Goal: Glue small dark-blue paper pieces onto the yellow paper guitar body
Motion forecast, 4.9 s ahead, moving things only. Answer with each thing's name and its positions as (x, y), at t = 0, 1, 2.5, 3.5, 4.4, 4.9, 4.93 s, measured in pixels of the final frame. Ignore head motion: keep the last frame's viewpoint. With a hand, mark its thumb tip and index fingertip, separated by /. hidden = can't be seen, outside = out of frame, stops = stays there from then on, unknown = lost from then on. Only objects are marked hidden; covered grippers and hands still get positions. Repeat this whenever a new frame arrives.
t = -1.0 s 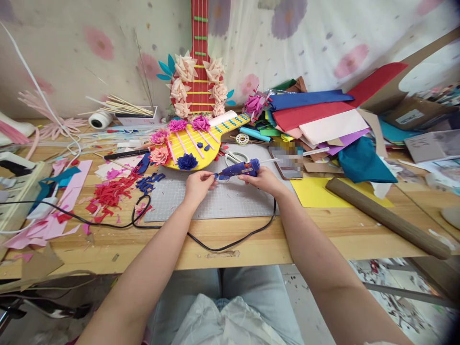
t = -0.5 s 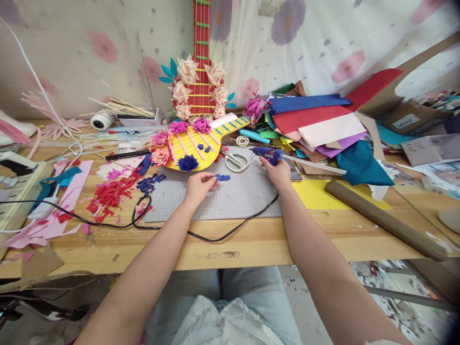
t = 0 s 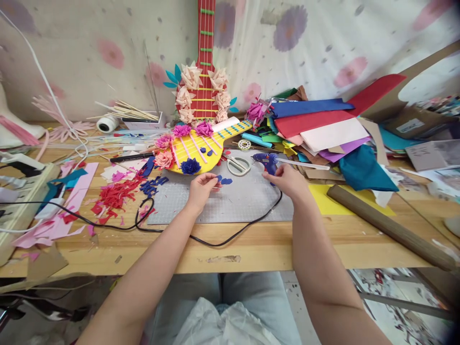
small dark-blue paper petal: (219, 178) (217, 158) hidden hidden hidden hidden hidden
left hand: (221, 178)/(217, 178) (210, 166)/(201, 155) (192, 165)/(177, 141) (190, 165)/(174, 144) (187, 161)/(175, 143) (225, 184)/(231, 164) (224, 185)/(231, 164)
right hand: (262, 174)/(274, 175) (217, 156)/(220, 159) (201, 167)/(196, 157) (201, 163)/(198, 156) (210, 163)/(210, 153) (234, 177)/(232, 176) (233, 178)/(231, 176)

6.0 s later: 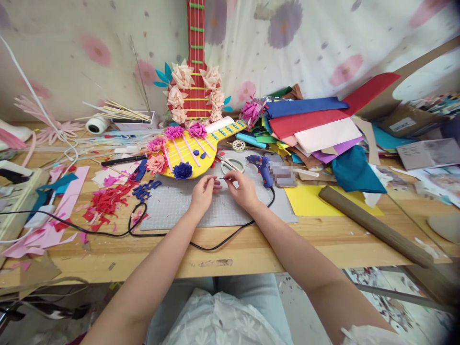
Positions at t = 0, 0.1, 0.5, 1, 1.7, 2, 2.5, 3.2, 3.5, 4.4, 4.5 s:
blue hot glue gun: (262, 166) (262, 166) (262, 166) (262, 166) (245, 174) (240, 178) (239, 178) (238, 179) (238, 179) (241, 178) (244, 175)
right hand: (227, 181)/(223, 179) (227, 182)/(222, 180) (226, 184)/(218, 181) (265, 176)/(272, 179) (240, 181)/(243, 184) (235, 186)/(234, 183) (234, 185)/(232, 182) (235, 187)/(233, 183) (235, 186)/(233, 182) (236, 184)/(237, 186) (239, 182)/(240, 184)

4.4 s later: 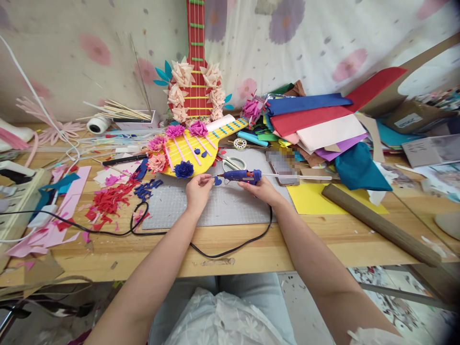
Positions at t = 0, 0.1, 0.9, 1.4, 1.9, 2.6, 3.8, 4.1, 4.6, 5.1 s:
blue hot glue gun: (243, 176) (246, 173) (258, 157) (260, 160) stops
small dark-blue paper petal: (216, 178) (216, 178) (169, 155) (165, 167) (162, 170) (177, 173) hidden hidden hidden hidden
left hand: (214, 179)/(211, 176) (214, 179)/(211, 177) (173, 155)/(166, 149) (164, 167)/(158, 161) (162, 169)/(152, 165) (177, 177)/(169, 163) (174, 168)/(165, 165) (167, 168)/(159, 164) (217, 182)/(219, 170) (216, 187)/(214, 172)
right hand: (238, 183)/(239, 184) (240, 180)/(242, 182) (253, 161)/(259, 165) (245, 179)/(255, 172) (175, 176)/(176, 151) (181, 171)/(195, 148) (181, 167)/(195, 148) (200, 162)/(209, 149) (223, 179)/(219, 173) (222, 184)/(217, 173)

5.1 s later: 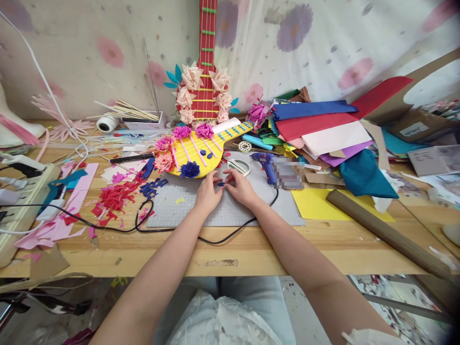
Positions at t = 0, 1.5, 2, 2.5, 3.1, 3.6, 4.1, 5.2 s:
blue hot glue gun: (266, 164) (266, 164) (266, 164) (266, 164) (266, 164) (266, 164) (264, 160) (248, 173)
left hand: (221, 188)/(219, 173) (219, 181)/(218, 174) stops
right hand: (227, 185)/(223, 174) (225, 178)/(226, 174) (223, 179)/(226, 174) (227, 175)/(227, 175) (227, 178)/(226, 169) (239, 176)/(242, 175) (259, 166)/(265, 169) (244, 179)/(252, 187)

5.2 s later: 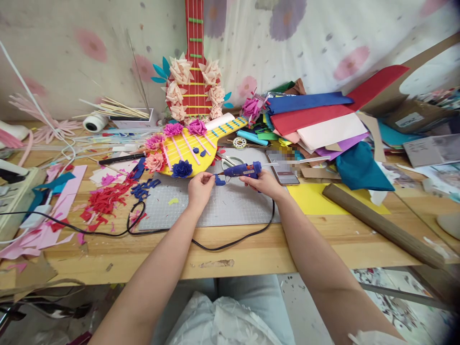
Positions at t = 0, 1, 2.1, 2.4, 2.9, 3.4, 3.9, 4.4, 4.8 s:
blue hot glue gun: (242, 171) (242, 171) (242, 171) (245, 169) (260, 159) stops
small dark-blue paper petal: (217, 178) (216, 178) (217, 177) (218, 177) (217, 177) (156, 163) (167, 175) (170, 177) (186, 175)
left hand: (214, 176)/(214, 177) (214, 177)/(213, 178) (215, 177)/(214, 178) (217, 177)/(216, 178) (217, 178)/(214, 178) (156, 163)/(151, 163) (167, 176)/(163, 177) (171, 178)/(166, 180) (172, 178)/(162, 170)
right hand: (239, 177)/(247, 184) (238, 178)/(246, 184) (238, 178)/(245, 183) (241, 175)/(246, 181) (255, 164)/(260, 164) (247, 178)/(259, 179) (168, 186)/(175, 184) (170, 180)/(175, 180) (186, 174)/(190, 174)

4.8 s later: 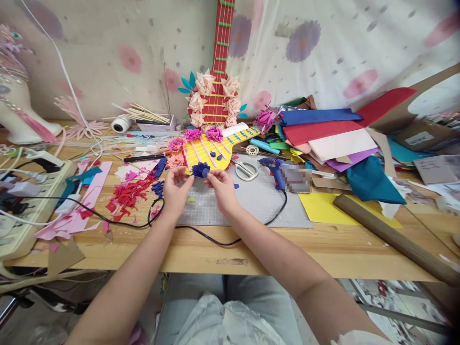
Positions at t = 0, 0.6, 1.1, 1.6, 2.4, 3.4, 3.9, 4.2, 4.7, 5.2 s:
small dark-blue paper petal: (206, 174) (206, 185) (200, 178) (201, 176) hidden hidden hidden hidden hidden hidden
left hand: (193, 176)/(184, 169) (195, 175)/(201, 155) (196, 171)/(198, 147) (196, 171)/(196, 147) (197, 177)/(200, 154) (203, 163)/(201, 139) (229, 189)/(236, 172) (228, 193)/(236, 174) (228, 193)/(237, 173) (229, 189)/(232, 172)
right hand: (207, 173)/(210, 174) (206, 184)/(217, 179) (199, 179)/(210, 175) (199, 178)/(211, 174) (207, 179)/(216, 173) (221, 177)/(223, 169) (241, 183)/(240, 179) (241, 186)/(237, 179) (241, 186)/(236, 176) (242, 181)/(244, 172)

